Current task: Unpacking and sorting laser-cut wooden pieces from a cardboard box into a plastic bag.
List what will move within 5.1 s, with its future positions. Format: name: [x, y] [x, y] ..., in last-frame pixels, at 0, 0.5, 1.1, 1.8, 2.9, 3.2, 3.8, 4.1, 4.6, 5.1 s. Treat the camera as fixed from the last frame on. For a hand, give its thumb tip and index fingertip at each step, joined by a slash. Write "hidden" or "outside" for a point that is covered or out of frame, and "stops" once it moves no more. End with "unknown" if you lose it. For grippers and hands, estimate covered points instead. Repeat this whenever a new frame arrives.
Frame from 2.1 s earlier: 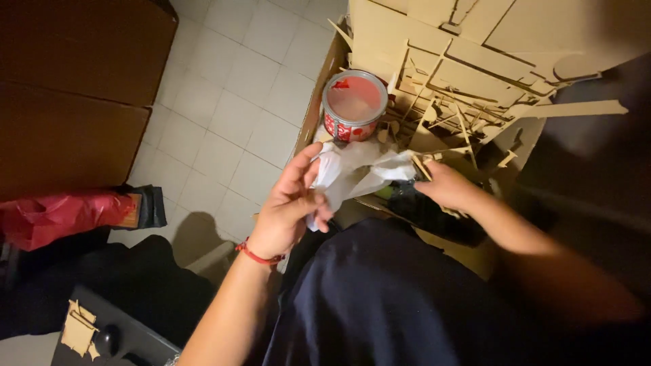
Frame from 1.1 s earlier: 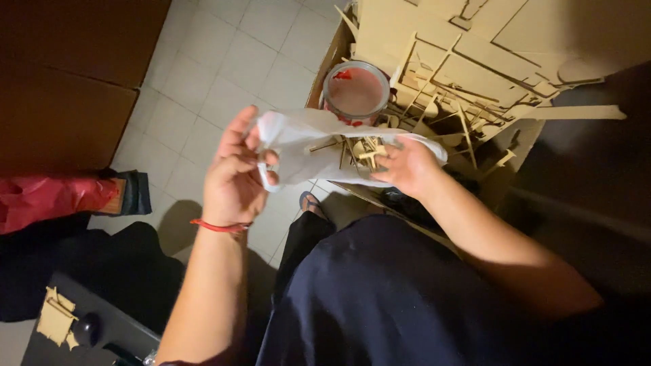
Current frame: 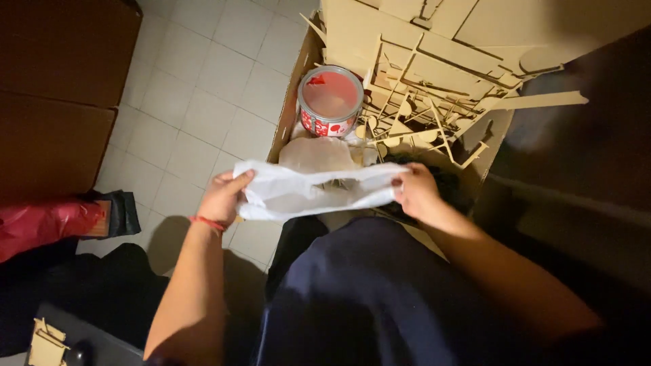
white plastic bag: [320, 187] [312, 178] [299, 155] [300, 156] [308, 152] [307, 164] [314, 159] stops
bunch of small wooden scraps: [334, 185] [327, 168] [319, 147] hidden hidden hidden [322, 156] stops
small wooden offcut with half-discs: [402, 122] [402, 122] [402, 122] [402, 122] [402, 122] [402, 122] [402, 122] [400, 117] [398, 117] [390, 108]
left hand: [258, 179]/[256, 184] [244, 145]/[249, 150] [248, 131]/[243, 116] [289, 149]/[283, 147] [267, 136]/[267, 126] [284, 177]/[295, 166] [253, 178]/[254, 161] [201, 250]/[216, 235] [209, 282]/[213, 277] [222, 249]/[225, 240]
right hand: [403, 175]/[404, 168] [376, 173]/[380, 192] [376, 134]/[359, 160] [357, 152]/[372, 139] [316, 177]/[303, 169] [288, 179]/[299, 148] [383, 141]/[375, 131] [364, 129]/[372, 127] [371, 130]/[374, 118] [396, 91]/[398, 87]

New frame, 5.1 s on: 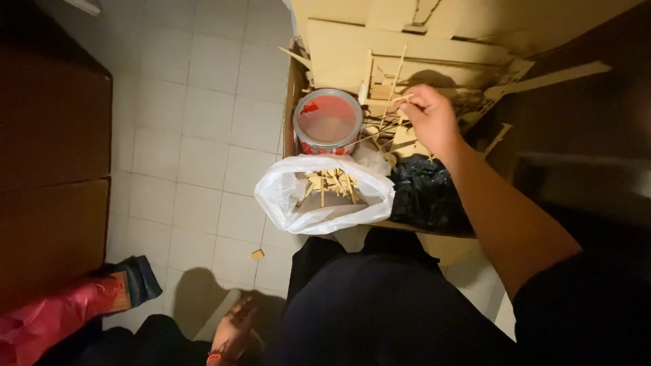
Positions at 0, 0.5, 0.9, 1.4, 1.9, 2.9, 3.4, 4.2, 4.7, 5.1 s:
small wooden offcut with half-discs: [399, 124] [438, 182] [411, 209] [367, 203] [391, 201] [351, 189] [350, 186] hidden hidden hidden
large wooden lattice offcut: [476, 127] [476, 127] [476, 127] [476, 127] [476, 127] [476, 127] [476, 127] [476, 127] [443, 119] [443, 130]
left hand: [255, 309]/[255, 297] [335, 234]/[319, 216] [275, 202]/[291, 209] [345, 203]/[331, 231] [329, 197]/[334, 177] [329, 222]/[317, 184] [325, 204]/[332, 200] [297, 211]/[286, 190] [264, 283]/[263, 271] [252, 304]/[257, 297]
right hand: [401, 105]/[402, 100] [458, 153]/[468, 130] [447, 181]/[453, 171] [375, 204]/[373, 200] [408, 181]/[414, 170] [369, 174]/[377, 167] [366, 167]/[372, 168] [386, 182]/[379, 168] [441, 138]/[457, 115] [453, 157]/[448, 143]

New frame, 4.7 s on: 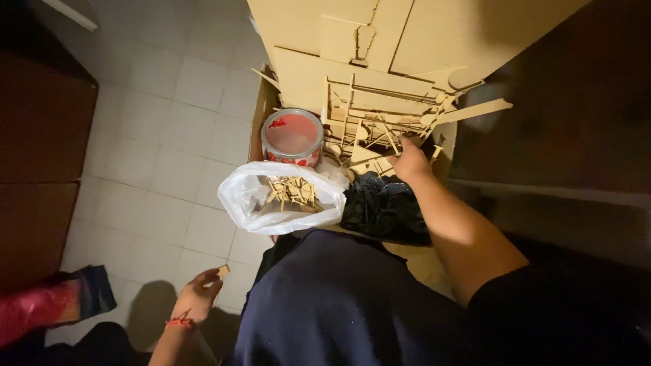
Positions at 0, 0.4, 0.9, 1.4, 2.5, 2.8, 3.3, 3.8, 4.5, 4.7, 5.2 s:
large wooden lattice offcut: [389, 140] [388, 149] [379, 152] [395, 154] [426, 124] [501, 99] [462, 146] [362, 218] [341, 273] [341, 258] [316, 250]
black plastic bag: [381, 205] [381, 205] [381, 205] [381, 205] [386, 202] [391, 174] [384, 228] stops
left hand: [219, 281]/[220, 272] [206, 303]/[212, 298] [308, 212]/[315, 199] [350, 114]/[352, 107] [362, 232]/[358, 230] [375, 216]/[373, 207] [295, 146]/[294, 109] [208, 156]/[219, 127] [289, 219]/[317, 214] [272, 221]/[301, 214] [247, 220]/[264, 234]
right hand: [389, 157]/[403, 139] [398, 174]/[395, 162] [389, 182]/[385, 154] [407, 184]/[400, 166] [485, 126]/[484, 122] [588, 122]/[595, 115] [556, 160]/[546, 149] [463, 150]/[466, 126] [293, 145]/[291, 109] [388, 153]/[435, 93] [395, 219]/[384, 204]

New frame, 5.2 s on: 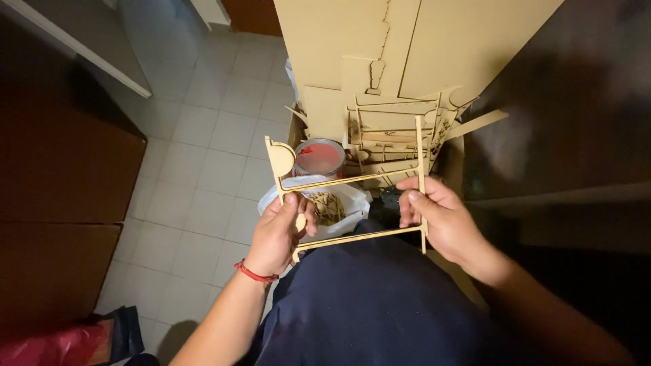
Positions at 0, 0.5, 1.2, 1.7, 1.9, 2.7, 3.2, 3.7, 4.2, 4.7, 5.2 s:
large wooden lattice offcut: [351, 203] [359, 209] [329, 213] [384, 218] [380, 218] [400, 210] [376, 189] [337, 192] [372, 147] [340, 163] [328, 188]
left hand: [291, 197]/[304, 210] [302, 190]/[300, 220] [305, 172]/[299, 183] [278, 182]/[293, 176] [297, 173]/[312, 154] [319, 191]/[314, 195] [290, 175]/[299, 159] [322, 189]/[319, 192] [287, 178]/[287, 193] [313, 167]/[308, 163] [301, 208]/[296, 202]
right hand: [412, 193]/[402, 184] [432, 174]/[420, 204] [382, 219]/[380, 233] [439, 217]/[435, 241] [436, 201]/[431, 227] [441, 231]/[433, 237] [418, 173]/[420, 206] [353, 177]/[356, 195] [377, 159]/[374, 158] [331, 183]/[333, 194] [333, 187]/[334, 185]

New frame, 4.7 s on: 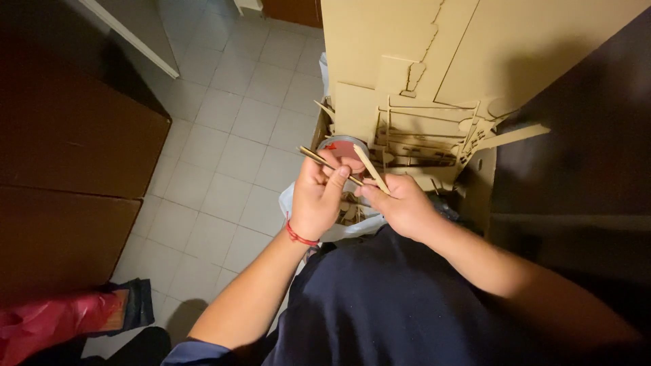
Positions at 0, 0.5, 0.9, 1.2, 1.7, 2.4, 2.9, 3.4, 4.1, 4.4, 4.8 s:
large wooden lattice offcut: [372, 171] [356, 194] [417, 177] [413, 178] [409, 190] [390, 177] [352, 201] [355, 228] [371, 189] [338, 178] hidden
left hand: [344, 173]/[340, 168] [323, 208]/[318, 201] [325, 203]/[310, 173] [359, 206]/[341, 211] [323, 175]/[341, 165] [325, 178]/[335, 193] [312, 196]/[315, 177] [348, 236]/[342, 243] [308, 195]/[316, 226] [308, 181]/[327, 188] [320, 204]/[319, 197]
right hand: [361, 190]/[362, 202] [361, 194]/[363, 191] [411, 149]/[391, 161] [413, 148]/[390, 163] [450, 139]/[419, 153] [383, 172]/[373, 174] [365, 211]/[367, 214] [354, 232]/[357, 233] [373, 169]/[371, 198] [336, 186]/[335, 189] [402, 197]/[394, 190]

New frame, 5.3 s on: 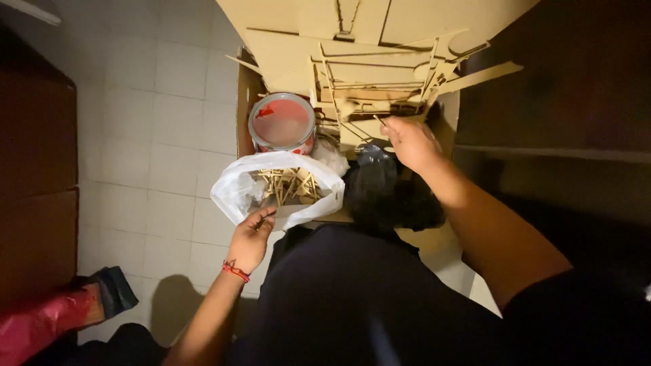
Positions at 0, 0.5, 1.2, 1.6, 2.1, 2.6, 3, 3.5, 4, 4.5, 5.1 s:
comb-shaped wooden offcut with half-discs: [368, 130] [403, 118] [366, 146] [344, 193] [319, 243] [308, 260] [264, 240] [262, 229] [276, 233] [281, 236] [221, 173]
left hand: [272, 219]/[276, 208] [311, 191]/[314, 178] [342, 142]/[348, 130] [304, 169]/[317, 144] [283, 222]/[306, 194] [308, 272]/[303, 260] [257, 220]/[263, 213] [191, 218]/[205, 208] [275, 238]/[277, 228] [281, 248]/[277, 221] [176, 155]/[197, 146]
right hand: [385, 129]/[383, 130] [466, 82]/[454, 80] [406, 204]/[401, 198] [460, 180]/[443, 156] [502, 315]/[474, 307] [312, 276]/[352, 262] [385, 361]/[353, 331] [391, 208]/[353, 203] [301, 234]/[297, 238] [288, 246]/[285, 244] [356, 215]/[344, 204]

